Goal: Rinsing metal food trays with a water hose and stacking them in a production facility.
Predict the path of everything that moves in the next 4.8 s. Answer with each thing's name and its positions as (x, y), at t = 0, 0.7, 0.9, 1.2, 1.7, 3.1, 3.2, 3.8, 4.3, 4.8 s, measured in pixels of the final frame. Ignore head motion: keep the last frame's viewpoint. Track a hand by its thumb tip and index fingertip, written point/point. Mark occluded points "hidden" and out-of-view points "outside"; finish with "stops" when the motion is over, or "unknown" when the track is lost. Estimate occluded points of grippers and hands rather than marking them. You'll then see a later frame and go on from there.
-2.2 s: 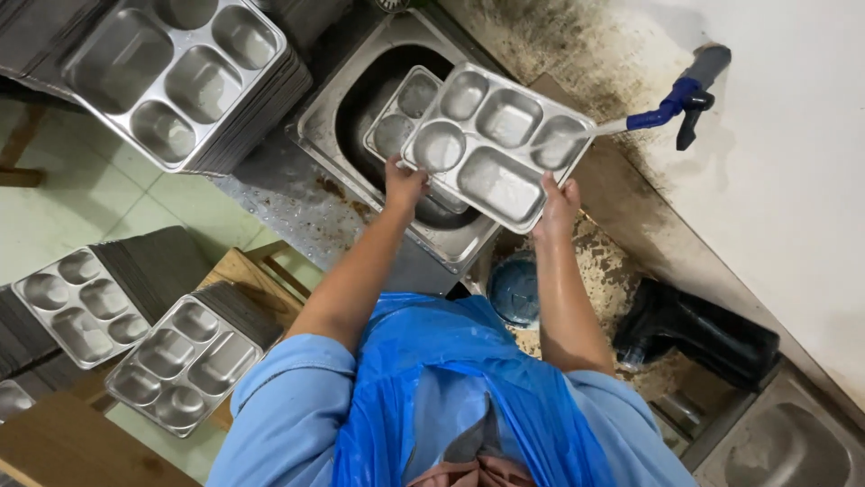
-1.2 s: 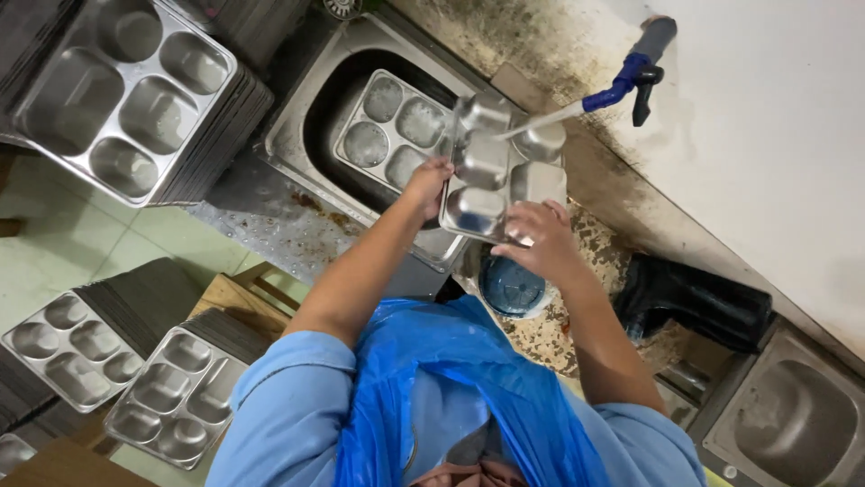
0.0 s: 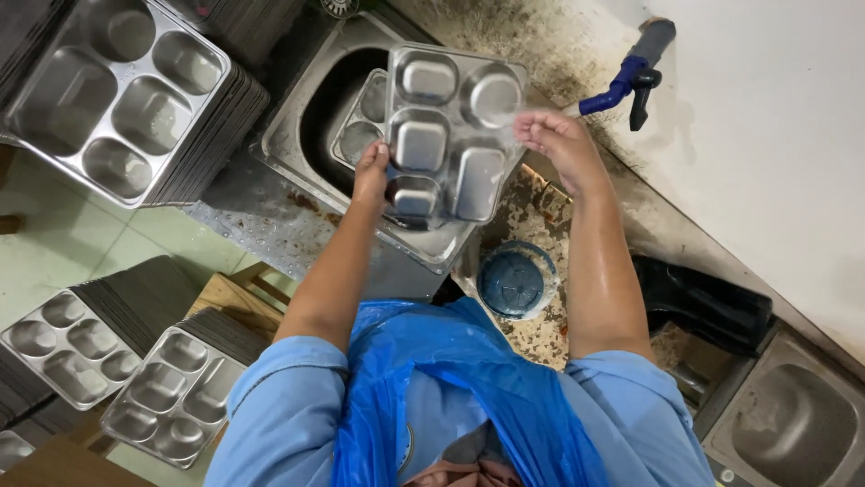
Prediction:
steel five-compartment food tray: (450, 135) (390, 113) (302, 166) (183, 346) (188, 401) stops
steel five-compartment food tray: (372, 124) (372, 124) (372, 124) (372, 124) (372, 124) (378, 158) (381, 158) (397, 154) (430, 145) (432, 168)
left hand: (383, 143)/(386, 137) (346, 150)/(354, 147) (277, 200)/(282, 198) (167, 378)/(169, 381) (194, 383)/(186, 397) (313, 422)/(305, 422) (309, 424)/(301, 422) (301, 422)/(294, 419) (296, 407)/(291, 405) (309, 337)/(297, 333)
right hand: (532, 127)/(519, 116) (514, 145)/(505, 135) (500, 159)/(499, 148) (481, 160)/(480, 153) (468, 156)/(468, 145) (429, 201)/(447, 194) (434, 198)/(455, 190) (459, 180)/(474, 171) (485, 121)/(494, 106) (487, 156)/(503, 145)

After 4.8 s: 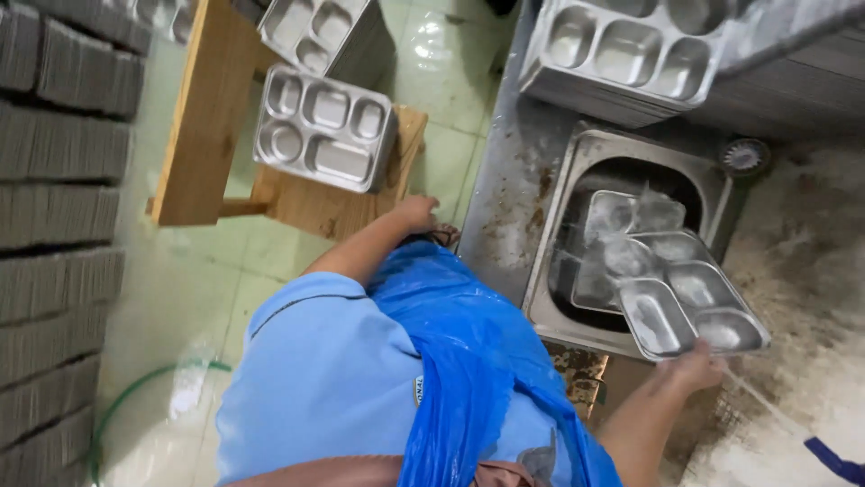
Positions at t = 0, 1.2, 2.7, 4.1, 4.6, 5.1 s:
steel five-compartment food tray: (683, 295) (708, 352) (679, 333) (705, 296) (700, 305) (662, 336)
left hand: (442, 223)/(436, 207) (676, 305)/(657, 281) (694, 299)/(690, 297) (696, 258)/(687, 265) (666, 282)/(674, 280) (648, 312)/(647, 287)
right hand: (698, 336)/(713, 346) (711, 395)/(702, 410) (791, 389)/(784, 377) (800, 385)/(788, 370) (689, 366)/(718, 378) (641, 403)/(675, 418)

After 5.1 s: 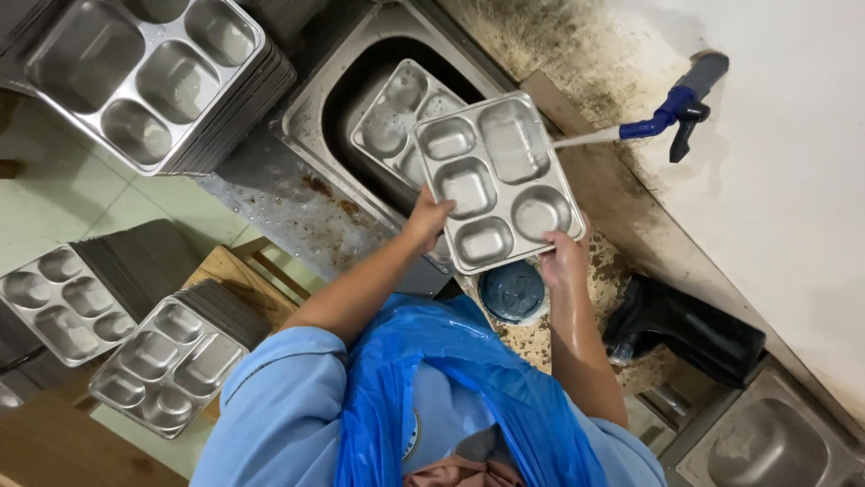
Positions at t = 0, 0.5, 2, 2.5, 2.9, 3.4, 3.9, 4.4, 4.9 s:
steel five-compartment food tray: (499, 183) (520, 187) (156, 379) (161, 370) stops
steel five-compartment food tray: (406, 124) (406, 124) (406, 124) (406, 124) (429, 131) (416, 133) (439, 133) (472, 125) (475, 112)
left hand: (455, 201)/(438, 179) (441, 189)/(452, 174) (236, 332)/(218, 339) (291, 385)/(276, 382) (309, 400)/(296, 400) (292, 388)/(281, 383) (284, 362)/(275, 358) (302, 293)/(297, 282) (451, 184)/(439, 164)
right hand: (547, 242)/(580, 215) (576, 241)/(605, 207) (429, 180)/(431, 175) (475, 149)/(489, 141) (499, 152)/(515, 154) (484, 146)/(506, 150) (514, 111)/(528, 101) (550, 152)/(579, 140) (538, 174)/(573, 165)

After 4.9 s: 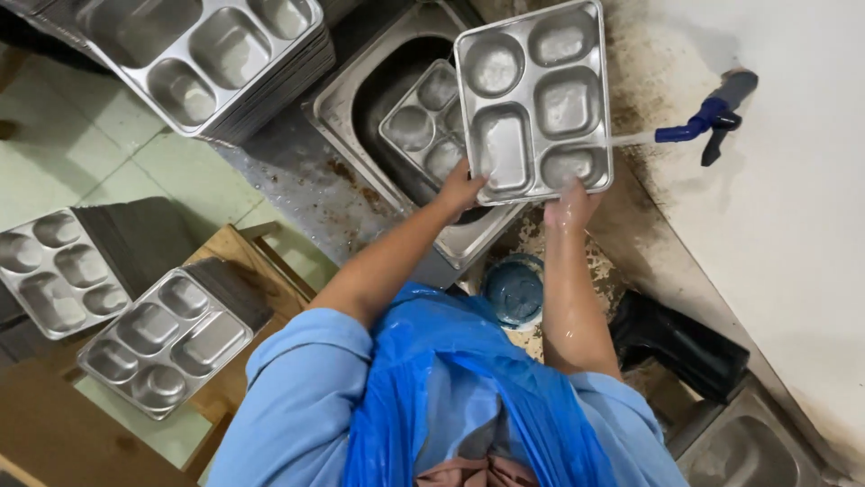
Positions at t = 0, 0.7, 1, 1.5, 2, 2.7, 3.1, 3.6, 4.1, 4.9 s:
steel five-compartment food tray: (532, 103) (549, 124) (538, 148) (507, 161) (520, 123) (532, 194) (567, 200) (553, 200) (552, 150) (415, 168)
left hand: (487, 174)/(473, 156) (499, 175)/(494, 162) (491, 174)/(476, 156) (476, 165)/(463, 150) (443, 163)/(435, 162) (566, 194)/(564, 158) (506, 149)/(496, 152) (496, 144)/(496, 147) (505, 128)/(484, 101) (393, 219)/(391, 205)
right hand: (566, 173)/(598, 169) (568, 204)/(588, 173) (578, 201)/(597, 179) (531, 207)/(531, 200) (573, 139)/(577, 131) (591, 231)/(587, 229) (614, 233)/(612, 239) (574, 257)/(576, 259) (583, 218)/(602, 214) (517, 143)/(518, 149)

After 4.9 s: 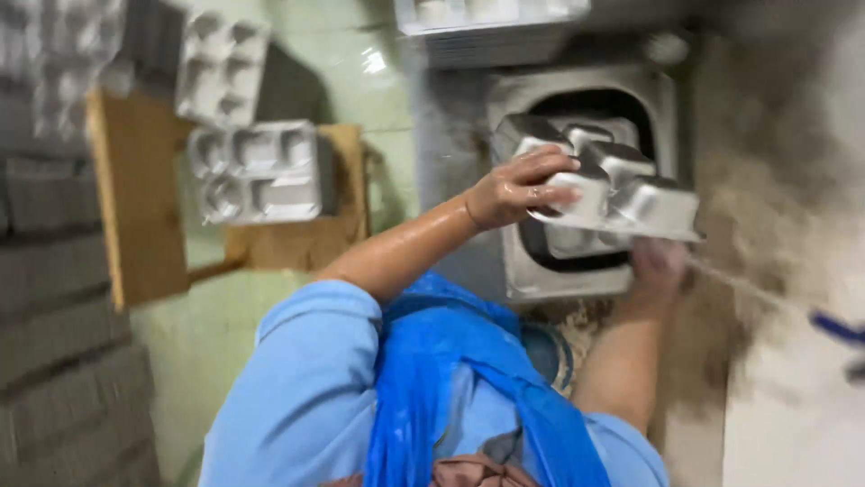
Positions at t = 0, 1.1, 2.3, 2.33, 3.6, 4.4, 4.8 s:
steel five-compartment food tray: (595, 183) (250, 172) stops
steel five-compartment food tray: (591, 203) (591, 203) (614, 179) (613, 178) (674, 207) (673, 278) (690, 266)
left hand: (560, 203)/(569, 191) (290, 260)/(281, 259) (323, 277)/(315, 269) (323, 277)/(314, 269) (377, 237)/(374, 230) (606, 239)/(608, 216) (695, 219)/(678, 227)
right hand: (665, 237)/(663, 242) (644, 234)/(637, 235) (601, 233)/(602, 249) (604, 234)/(605, 248) (698, 252)/(705, 257) (709, 317)/(708, 333) (662, 326)/(662, 335)

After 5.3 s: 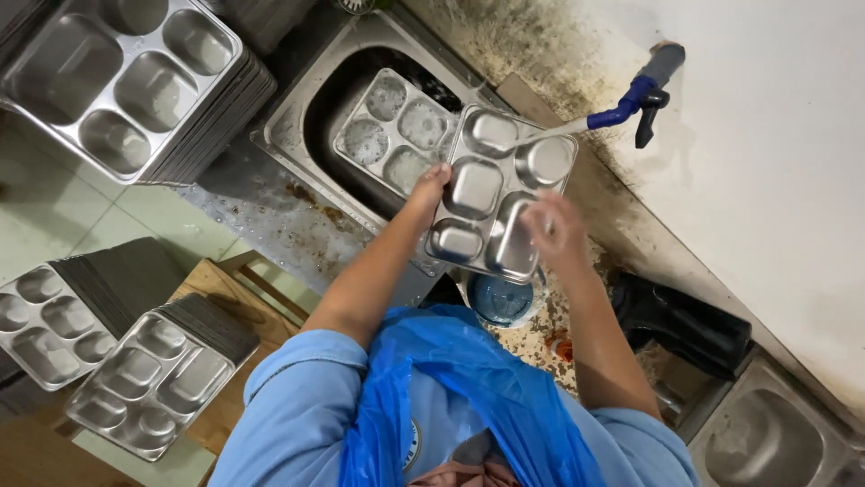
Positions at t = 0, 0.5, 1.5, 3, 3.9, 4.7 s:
steel five-compartment food tray: (500, 192) (467, 146) (451, 128) (176, 354) (153, 403) (145, 395)
left hand: (451, 161)/(448, 162) (410, 138)/(413, 135) (447, 126)/(429, 136) (136, 374)/(135, 359) (181, 434)/(187, 437) (291, 435)/(287, 443)
right hand: (522, 221)/(529, 219) (530, 175)/(538, 174) (470, 174)/(471, 170) (476, 166)/(476, 154) (448, 192)/(447, 183) (464, 143)/(462, 150)

